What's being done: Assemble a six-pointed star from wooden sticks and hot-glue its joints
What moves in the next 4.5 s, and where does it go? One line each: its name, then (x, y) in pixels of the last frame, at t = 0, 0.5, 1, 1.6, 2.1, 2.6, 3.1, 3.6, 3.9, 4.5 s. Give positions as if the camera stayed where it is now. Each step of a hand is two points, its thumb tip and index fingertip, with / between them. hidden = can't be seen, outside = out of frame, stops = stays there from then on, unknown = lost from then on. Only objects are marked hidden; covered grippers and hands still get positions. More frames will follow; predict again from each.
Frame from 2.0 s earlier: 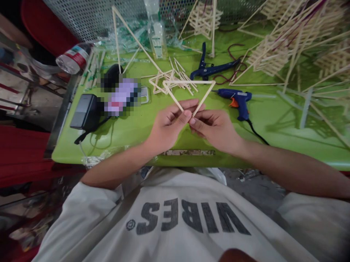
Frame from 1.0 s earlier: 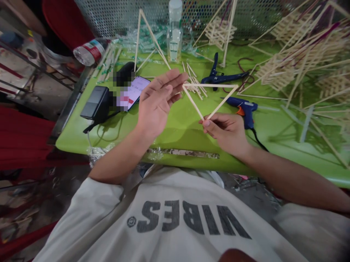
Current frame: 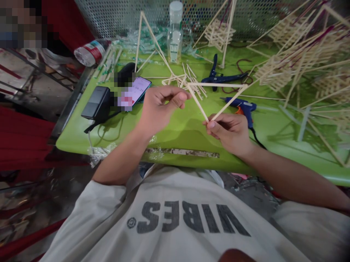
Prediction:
wooden stick triangle: (215, 98) (211, 101) (211, 101) (215, 99) (205, 109) (196, 100) (199, 99) (199, 108) (204, 106) (204, 110)
left hand: (191, 91)/(188, 99) (161, 73)/(166, 80) (112, 51)/(129, 65) (217, 128)/(219, 116) (215, 127)/(216, 120) (211, 113)/(210, 112) (216, 116)/(214, 115) (211, 123)/(206, 125) (211, 125)/(207, 128) (202, 128)/(201, 132)
right hand: (205, 122)/(206, 130) (204, 124)/(206, 132) (204, 127)/(203, 130) (204, 125)/(206, 131) (196, 130)/(205, 138) (195, 127)/(193, 126) (200, 123)/(201, 130) (219, 115)/(220, 106) (226, 116)/(220, 105) unknown

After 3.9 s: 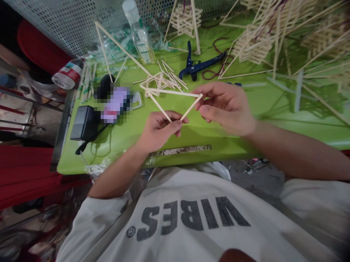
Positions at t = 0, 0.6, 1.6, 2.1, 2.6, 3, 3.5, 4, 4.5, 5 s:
wooden stick triangle: (175, 103) (180, 106) (172, 99) (171, 99) (167, 94) (169, 96) (171, 94) (177, 100) stops
left hand: (188, 121)/(188, 124) (183, 125)/(185, 129) (175, 116)/(179, 119) (176, 114)/(179, 117) (170, 113)/(174, 114) (174, 115)/(179, 116) (174, 115)/(179, 118) (178, 120)/(182, 124) stops

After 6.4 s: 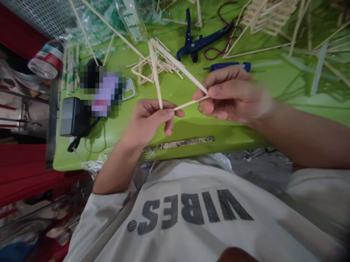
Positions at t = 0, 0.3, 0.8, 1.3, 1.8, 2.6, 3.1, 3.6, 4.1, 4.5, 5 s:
wooden stick triangle: (174, 83) (172, 83) (176, 69) (178, 68) (180, 70) (191, 95) (193, 99) (193, 101) (189, 94) (136, 53) (112, 41)
left hand: (175, 111)/(179, 116) (177, 106)/(181, 111) (156, 96)/(166, 95) (157, 92)/(166, 93) (160, 91)/(165, 95) (170, 101)/(172, 109) (175, 107)/(176, 114) (172, 103)/(174, 112) (168, 100)/(171, 110) (118, 74)/(130, 91) (102, 67)/(109, 88)
right hand: (204, 88)/(196, 95) (202, 88)/(198, 83) (198, 81)/(200, 84) (195, 81)/(196, 88) (195, 83)/(195, 91) (212, 68)/(202, 68) (204, 85)/(210, 82) (218, 59)/(206, 69) (224, 42)/(202, 66) (179, 116)/(176, 112) (163, 121)/(167, 122)

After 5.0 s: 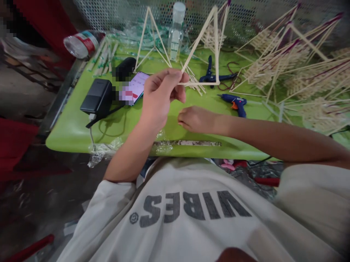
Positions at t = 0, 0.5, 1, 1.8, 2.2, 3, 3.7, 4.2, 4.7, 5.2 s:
wooden stick triangle: (203, 58) (200, 55) (203, 63) stops
left hand: (179, 68)/(182, 82) (177, 68)/(178, 82) (183, 69)/(177, 88) (180, 71)/(180, 85) (182, 68)/(182, 85) (182, 71)/(181, 86) (181, 75)/(185, 85) (180, 74)/(185, 85) stops
right hand: (180, 123)/(181, 126) (184, 119)/(184, 122) (185, 124)/(186, 126) (184, 120)/(184, 125) (186, 116)/(186, 117) (195, 118)/(196, 121) (225, 124)/(220, 120) (195, 106)/(194, 110) (193, 106)/(194, 108) (195, 105)/(197, 109)

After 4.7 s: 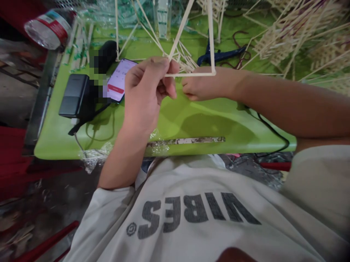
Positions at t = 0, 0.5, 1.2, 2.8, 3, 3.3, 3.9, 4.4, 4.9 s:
wooden stick triangle: (195, 39) (195, 40) (194, 38) (162, 28) (156, 26) (193, 54) (211, 77) (197, 113) (197, 117)
six-pointed wooden stick star: hidden hidden hidden (166, 67) (173, 69) (198, 112) (218, 113) (218, 113) (210, 110)
left hand: (165, 56)/(175, 73) (166, 56)/(176, 73) (166, 53)/(171, 72) (138, 35)/(146, 59) (133, 39)/(141, 57) (173, 62)/(170, 77) (196, 90)/(191, 94) (185, 117)/(177, 108) (185, 118)/(185, 117)
right hand: (190, 96)/(192, 98) (193, 94)/(195, 99) (192, 96)/(194, 97) (163, 82)/(177, 74) (177, 86)/(185, 80) (206, 125)/(200, 118) (217, 113)/(206, 106) (214, 125)/(214, 120) (212, 126)/(206, 121)

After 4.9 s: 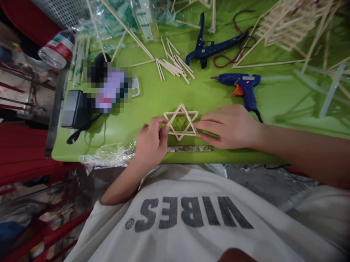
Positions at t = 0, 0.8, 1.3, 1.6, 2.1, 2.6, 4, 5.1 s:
six-pointed wooden stick star: (181, 122) (179, 121) (178, 120) (178, 120) (176, 120) (174, 121) stops
left hand: (166, 127)/(168, 124) (170, 135)/(172, 129) (175, 134)/(179, 120) (174, 135)/(178, 121) (172, 134)/(175, 118) (173, 133)/(175, 119) (169, 132)/(169, 126) (167, 134)/(167, 132)
right hand: (198, 134)/(193, 128) (198, 134)/(194, 130) (198, 135)/(186, 128) (196, 133)/(186, 127) (194, 133)/(181, 122) (194, 132)/(180, 124) (196, 133)/(185, 128) (197, 131)/(188, 133)

